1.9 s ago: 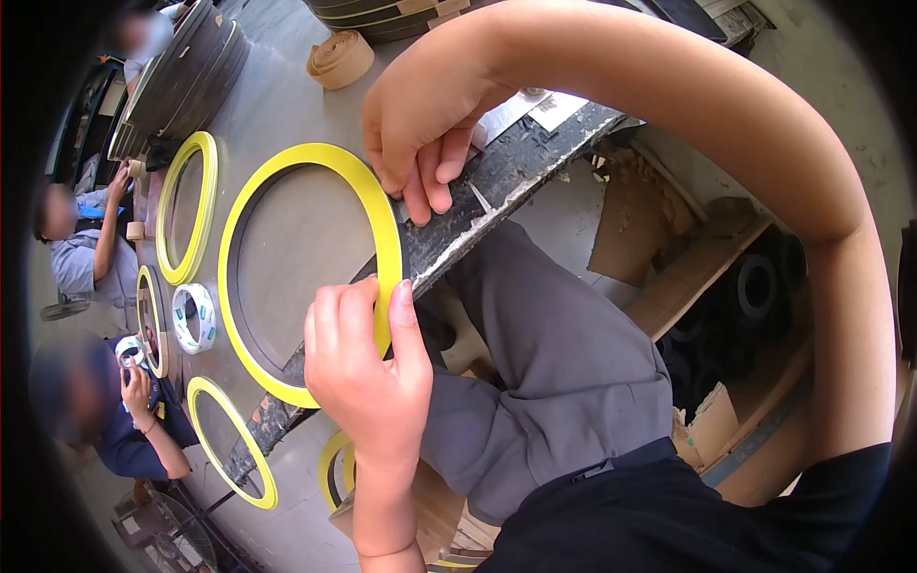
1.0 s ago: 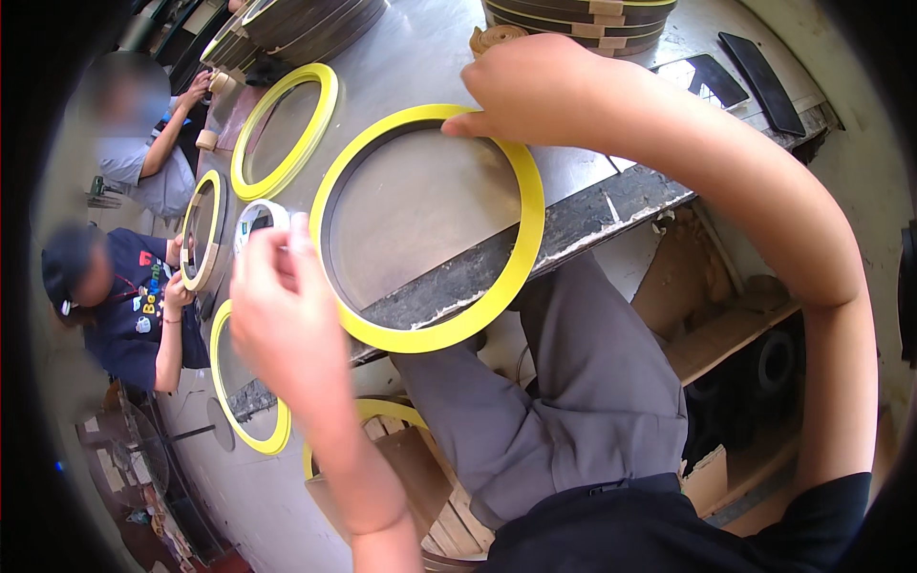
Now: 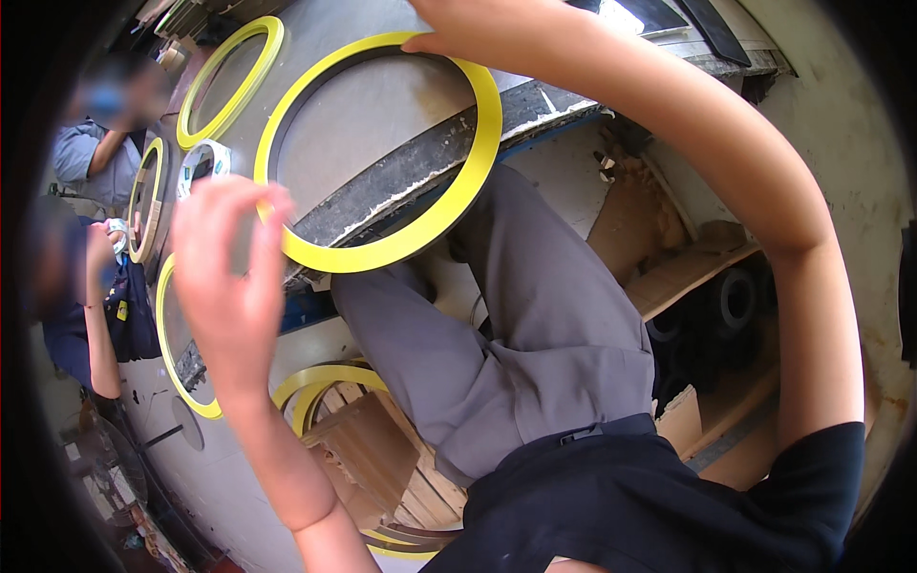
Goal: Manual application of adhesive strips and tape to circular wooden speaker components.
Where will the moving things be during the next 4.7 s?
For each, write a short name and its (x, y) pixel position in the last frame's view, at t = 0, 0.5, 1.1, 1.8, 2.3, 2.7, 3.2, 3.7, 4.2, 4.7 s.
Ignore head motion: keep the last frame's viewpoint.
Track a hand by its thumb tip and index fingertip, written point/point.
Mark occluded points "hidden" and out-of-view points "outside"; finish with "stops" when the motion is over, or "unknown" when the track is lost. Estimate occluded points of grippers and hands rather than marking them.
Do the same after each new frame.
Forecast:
large yellow-faced ring stack: (378, 152) (384, 172) (389, 157) (390, 165) (386, 164) stops
brown paper tape roll: outside outside outside outside outside (400, 40) (261, 356) (321, 435) (377, 505) (406, 435)
left hand: (295, 206)/(270, 191) (384, 307)/(375, 271) (403, 285)/(394, 255) (426, 290)/(408, 244) (410, 307)/(400, 265) (411, 306)/(402, 266) (283, 360)/(249, 235) (286, 430)/(268, 409) (322, 483)/(309, 427) (382, 421)/(380, 435)
right hand: (429, 33)/(449, 22) (459, 280)/(456, 255) (465, 254)/(462, 230) (477, 268)/(462, 238) (455, 15)/outside (437, 9)/outside (334, 423)/(204, 348) (377, 414)/(247, 388) (420, 473)/(316, 492) (441, 417)/(347, 394)

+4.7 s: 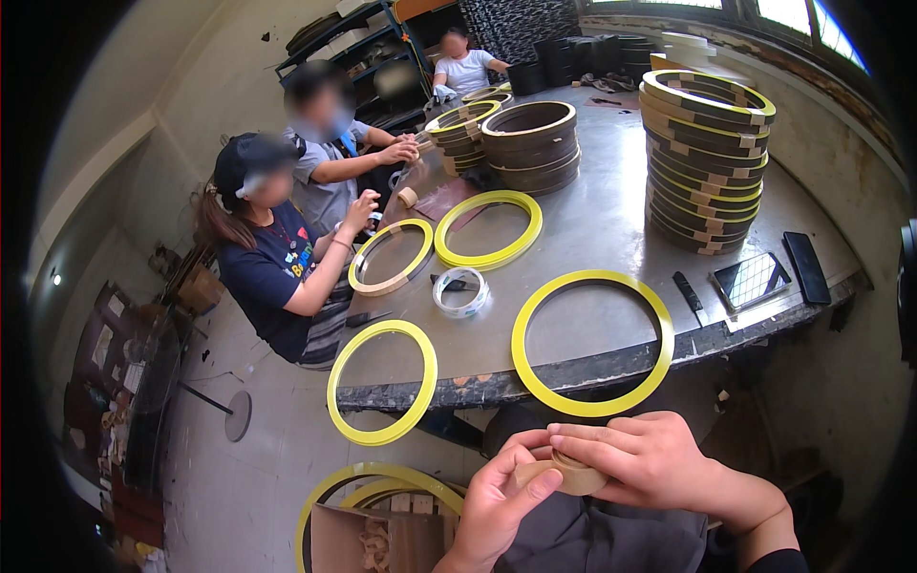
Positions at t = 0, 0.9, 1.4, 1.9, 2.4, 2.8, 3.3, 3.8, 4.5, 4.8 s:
large yellow-faced ring stack: (593, 342) (593, 342) (591, 343) (594, 345) (609, 348) stops
brown paper tape roll: (577, 471) (590, 472) (606, 439) (601, 424) (625, 415) (623, 407) (610, 390) (612, 399) (615, 425) (620, 429)
left hand: (553, 471)/(541, 482) (590, 485)/(571, 465) (558, 426)/(569, 378) (563, 423)/(575, 386) (598, 427)/(603, 403) (607, 419)/(611, 385) (598, 389)/(599, 373) (599, 381)/(593, 377) (597, 428)/(609, 417) (600, 419)/(611, 411)
right hand: (586, 482)/(561, 439) (593, 503)/(587, 444) (607, 442)/(599, 424) (604, 429)/(597, 400) (635, 428)/(625, 398) (619, 431)/(616, 399) (596, 408)/(601, 373) (584, 422)/(602, 373) (584, 437)/(623, 405) (591, 442)/(628, 416)

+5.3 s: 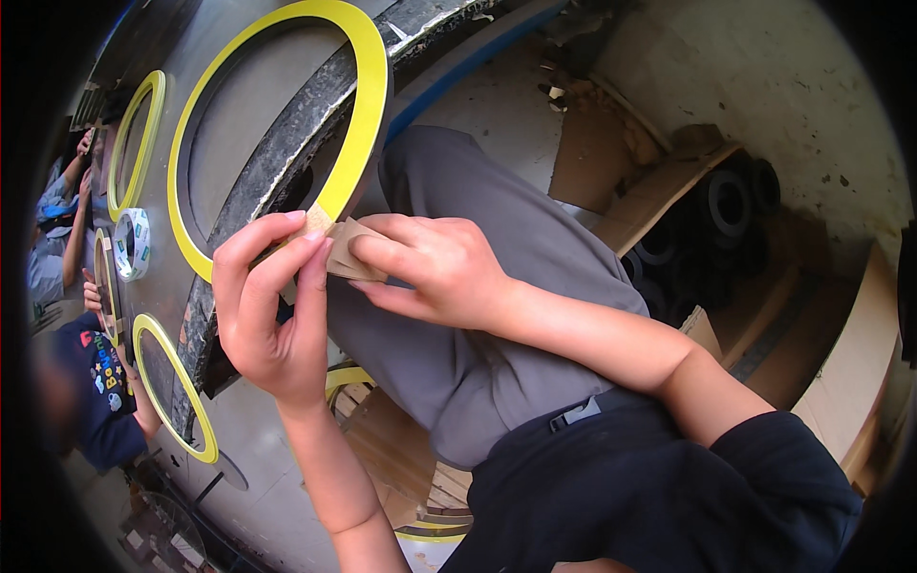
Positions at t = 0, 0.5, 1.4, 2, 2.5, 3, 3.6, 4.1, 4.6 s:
large yellow-faced ring stack: (279, 143) (278, 147) (256, 163) (254, 169) (255, 173) (252, 177) (271, 167) (290, 157) (290, 157)
brown paper tape roll: (360, 254) (415, 307) (368, 320) (324, 318) (306, 174) (324, 294) (297, 156) (283, 158) (323, 185)
left hand: (319, 246)/(309, 235) (321, 241)/(309, 234) (350, 234)/(288, 235) (350, 242)/(296, 252) (360, 241)/(291, 289) (342, 248)/(298, 282) (363, 251)/(324, 293) (280, 222)/(302, 161) (309, 208)/(335, 153)
right hand: (370, 285)/(365, 249) (426, 317)/(384, 271) (362, 298)/(283, 267) (313, 284)/(255, 240) (276, 188)/(275, 162) (307, 259)/(259, 222) (269, 178)/(315, 163) (269, 166)/(301, 131) (362, 256)/(333, 195)

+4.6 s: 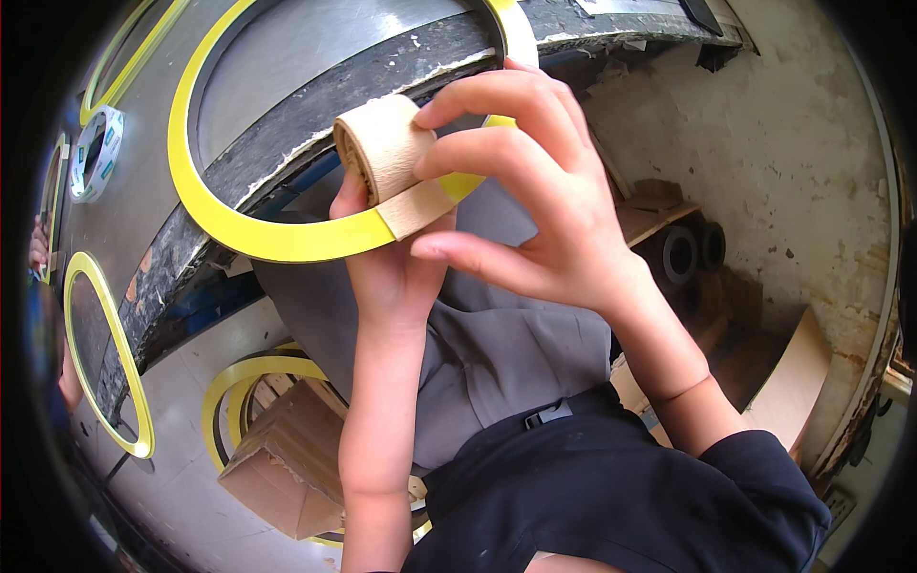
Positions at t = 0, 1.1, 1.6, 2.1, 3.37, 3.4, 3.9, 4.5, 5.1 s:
large yellow-faced ring stack: (354, 103) (354, 103) (332, 75) (332, 84) (344, 96) (342, 95) (338, 88) (341, 92) (345, 84)
brown paper tape roll: (384, 146) (436, 268) (429, 253) (425, 252) (463, 258) (462, 257) (486, 282) (500, 289) (499, 292)
left hand: (336, 169)/(389, 117) (376, 271)/(436, 228) (371, 281)/(346, 242) (362, 259)/(356, 205) (436, 235)/(434, 199) (435, 233)/(434, 197) (429, 227)/(428, 199) (431, 230)/(436, 199) (433, 228)/(443, 193)
right hand: (424, 239)/(435, 162) (414, 294)/(444, 255) (416, 280)/(438, 254) (419, 279)/(435, 256) (444, 278)/(448, 248) (446, 279)/(450, 249) (472, 296)/(470, 269) stops

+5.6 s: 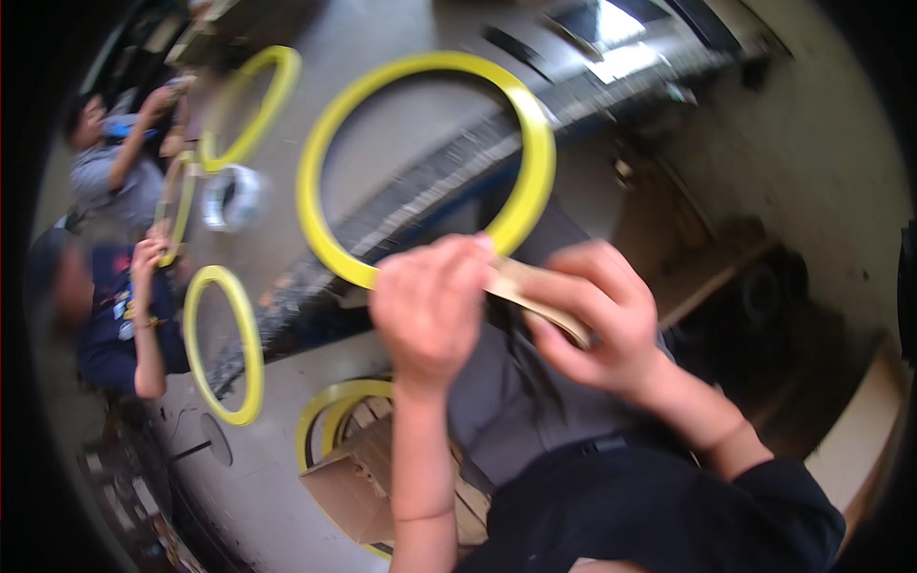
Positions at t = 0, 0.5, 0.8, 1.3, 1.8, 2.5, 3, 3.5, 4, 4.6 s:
large yellow-faced ring stack: (426, 175) (449, 186) (449, 188) stops
brown paper tape roll: (562, 318) (565, 276) (574, 270) (538, 237) (553, 252) (504, 188) (491, 207) (482, 220) (475, 230) (511, 278)
left hand: (487, 267)/(490, 246) (495, 276)/(493, 244) (497, 271)/(492, 238) (499, 261)/(488, 247) (506, 264)/(492, 246) (506, 265)/(477, 257) (509, 285)/(469, 287) (438, 237)/(473, 199) (447, 247)/(481, 199) (469, 298)/(503, 265)
right hand: (539, 316)/(535, 284) (545, 264)/(546, 235) (553, 257)/(550, 230) (540, 231)/(551, 214) (558, 225)/(546, 207) (462, 198)/(488, 181) (428, 178)/(462, 185) (408, 179)/(441, 189) (559, 177)/(570, 181) (511, 298)/(519, 279)

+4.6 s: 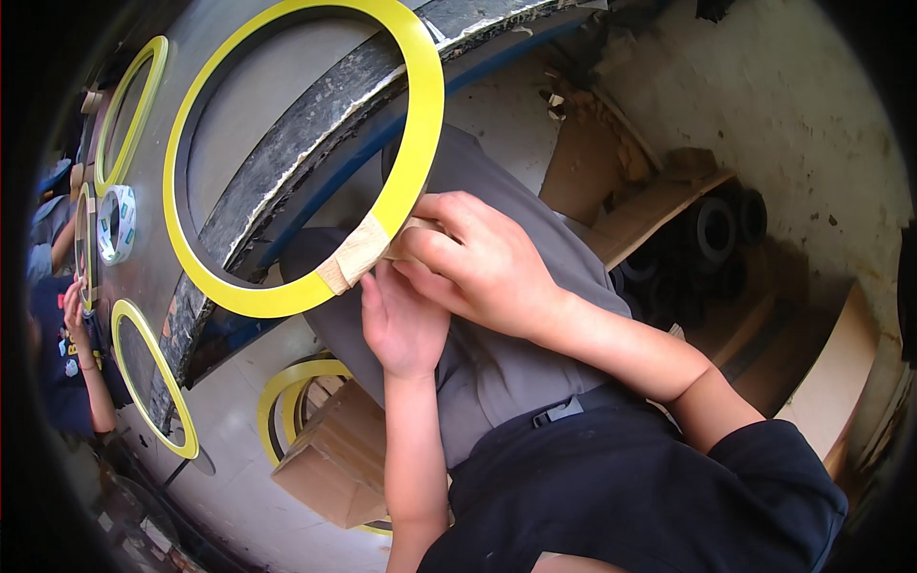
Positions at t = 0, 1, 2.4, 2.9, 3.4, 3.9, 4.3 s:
large yellow-faced ring stack: (304, 155) (297, 151) (304, 153) (304, 154) (302, 158) (289, 168) (295, 167)
brown paper tape roll: (408, 244) (400, 224) (516, 287) (531, 303) (443, 222) (346, 164) hidden
left hand: (366, 274)/(402, 226) (395, 279)/(397, 262) (365, 252)/(362, 236) (361, 249)/(356, 237) (367, 258)/(358, 248) (368, 268)/(354, 255) (396, 307)/(383, 292)
right hand: (409, 272)/(411, 250) (415, 245)/(393, 228) (484, 292)/(481, 271) (491, 308)/(486, 279) (392, 173)/(400, 170) (303, 153)/(364, 155) (268, 145)/(337, 145)

